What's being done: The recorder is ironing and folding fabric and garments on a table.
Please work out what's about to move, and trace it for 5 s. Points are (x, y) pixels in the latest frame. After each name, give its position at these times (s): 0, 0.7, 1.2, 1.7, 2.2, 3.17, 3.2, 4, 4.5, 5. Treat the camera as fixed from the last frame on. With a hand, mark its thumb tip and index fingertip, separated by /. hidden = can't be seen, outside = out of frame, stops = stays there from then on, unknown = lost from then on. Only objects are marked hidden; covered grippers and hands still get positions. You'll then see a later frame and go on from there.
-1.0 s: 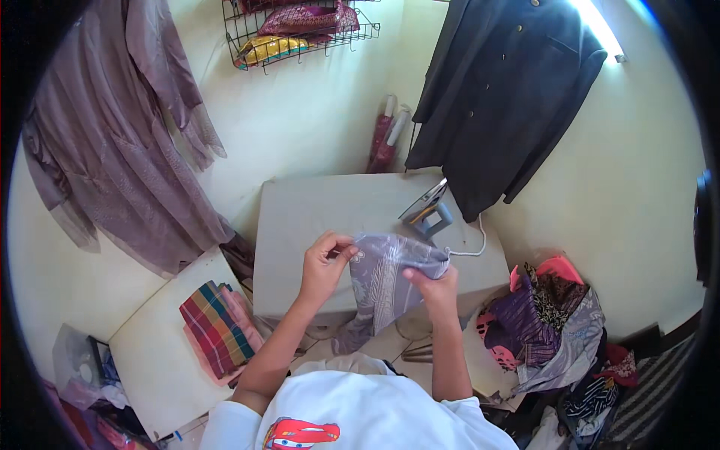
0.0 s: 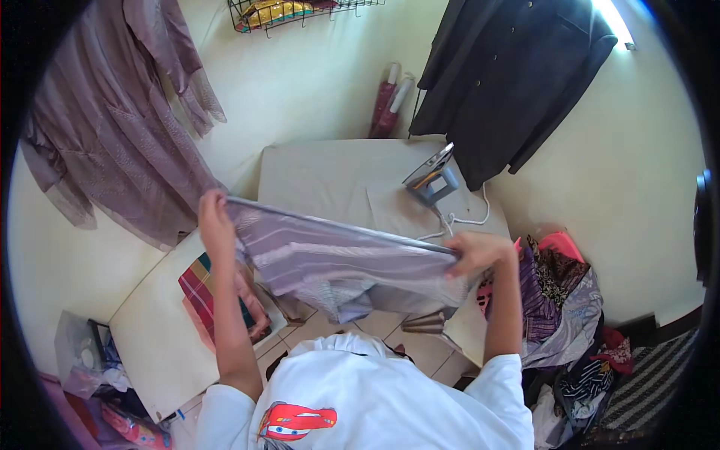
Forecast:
lavender patterned fabric: (338, 259) (344, 257) (314, 293) (363, 224) (327, 197) (330, 221) (333, 222) (375, 242) (386, 244) (379, 246)
left hand: (223, 201)/(225, 195) (252, 244)/(265, 222) (363, 221)/(374, 233) (347, 191)/(363, 180) (336, 187)/(331, 169) (308, 234)/(310, 229) (315, 242)/(313, 233) (313, 282)/(315, 272) (370, 313)/(369, 314) (345, 271)/(336, 269)
right hand: (445, 276)/(440, 263) (451, 262)/(447, 249) (340, 279)/(333, 271) (397, 264)/(416, 241) (412, 139)/(411, 126) (367, 248)/(365, 250) (383, 249)/(380, 251) (403, 274)/(398, 268) (410, 268)/(399, 267) (412, 292)/(406, 281)

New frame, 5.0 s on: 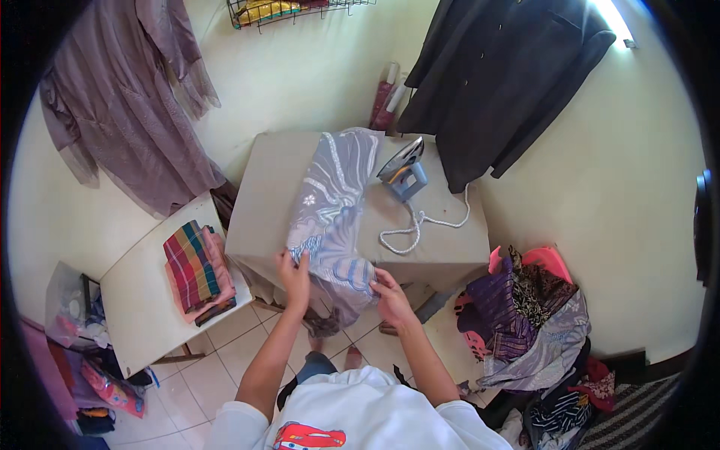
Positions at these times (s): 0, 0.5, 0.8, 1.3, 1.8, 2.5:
lavender patterned fabric: (332, 231) (339, 229) (339, 199) (343, 194) (333, 193) (333, 193)
blue clothes iron: (404, 172) (404, 172) (404, 172) (398, 178) (364, 176) (339, 158)
left hand: (305, 254)/(298, 251) (298, 288)/(288, 275) (313, 208)/(302, 198) (331, 205)/(325, 197) (319, 174)/(323, 166) (324, 152)/(326, 142)
right hand: (369, 284)/(366, 273) (383, 330)/(384, 317) (422, 204)/(444, 199) (403, 182)/(417, 187) (366, 165)/(380, 169) (339, 148)/(355, 151)

